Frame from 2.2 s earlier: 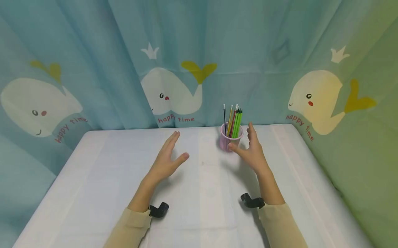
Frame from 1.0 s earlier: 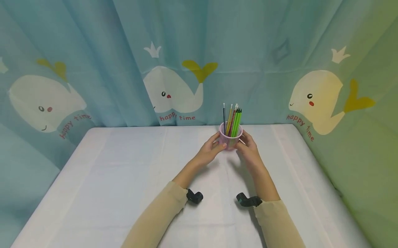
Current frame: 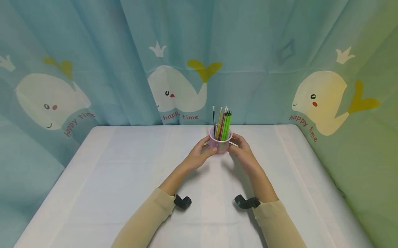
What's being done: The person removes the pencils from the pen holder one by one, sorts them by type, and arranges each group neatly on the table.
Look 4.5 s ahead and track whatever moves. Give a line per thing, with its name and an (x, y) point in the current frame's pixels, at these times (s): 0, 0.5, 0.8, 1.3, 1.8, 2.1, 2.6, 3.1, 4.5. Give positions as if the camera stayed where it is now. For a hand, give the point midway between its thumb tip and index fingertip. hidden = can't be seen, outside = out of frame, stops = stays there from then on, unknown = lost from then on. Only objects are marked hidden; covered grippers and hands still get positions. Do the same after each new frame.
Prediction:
pink pen holder: (220, 141) (214, 143) (211, 145) (207, 148) (204, 151) (201, 152) (199, 155) (199, 156) (201, 157)
green pencil: hidden hidden hidden hidden hidden hidden hidden (207, 142) (216, 139)
left hand: (213, 142) (207, 144) (204, 147) (198, 148) (194, 148) (193, 149) (194, 151) (195, 153) (197, 155)
right hand: (229, 141) (224, 143) (221, 144) (218, 147) (214, 150) (212, 146) (208, 151) (208, 142) (217, 137)

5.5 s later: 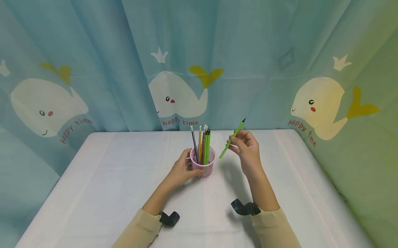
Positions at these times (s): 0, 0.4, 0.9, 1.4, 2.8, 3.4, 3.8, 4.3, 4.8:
green pencil: (232, 139) (230, 145) (228, 152) (225, 158) (223, 167) stops
right hand: (234, 137) (231, 140) (229, 145) (225, 150) (224, 157) (219, 150) (213, 148) stops

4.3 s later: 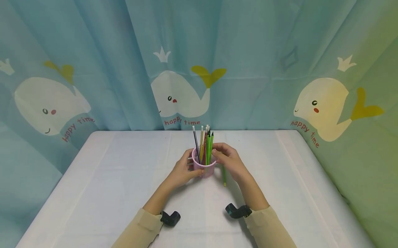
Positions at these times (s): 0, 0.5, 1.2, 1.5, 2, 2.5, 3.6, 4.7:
green pencil: (211, 148) (213, 150) (219, 147) (220, 147) (221, 147) (224, 145) (229, 142) (234, 144)
right hand: (211, 149) (214, 150) (219, 147) (220, 146) (222, 144) (225, 141) (232, 138) (235, 138)

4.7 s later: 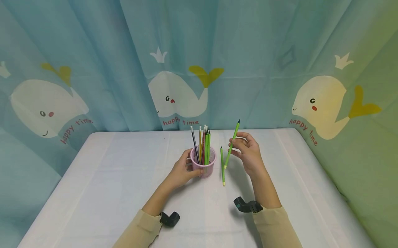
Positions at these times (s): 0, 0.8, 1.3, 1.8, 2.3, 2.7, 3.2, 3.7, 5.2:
green pencil: (232, 144) (231, 153) (230, 158) (229, 162) (228, 164) (225, 166) stops
right hand: (233, 138) (232, 145) (230, 150) (229, 152) (228, 155) (228, 155) (224, 151) (217, 146) (212, 147)

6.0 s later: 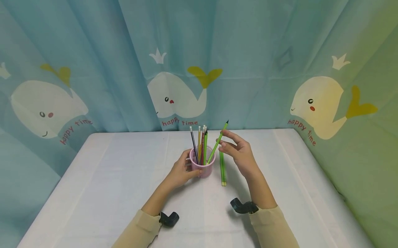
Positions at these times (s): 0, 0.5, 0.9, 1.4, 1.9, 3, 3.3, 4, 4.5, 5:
green pencil: (218, 143) (220, 141) (221, 143) (222, 147) (224, 148) (228, 152) (228, 154) (229, 160) (229, 163) (227, 164)
right hand: (222, 138) (226, 134) (226, 136) (224, 138) (226, 138) (228, 143) (228, 145) (228, 151) (228, 154) (227, 156)

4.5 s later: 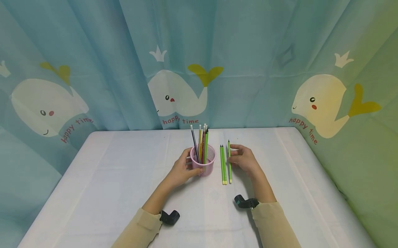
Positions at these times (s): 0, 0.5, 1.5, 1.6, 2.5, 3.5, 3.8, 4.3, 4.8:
green pencil: hidden hidden (207, 146) (207, 146) (209, 146) (214, 146) (219, 143) (226, 139) (233, 138)
right hand: (229, 153) (228, 155) (216, 143) (212, 143) (207, 143) (215, 140) (220, 136) (228, 132) (234, 128)

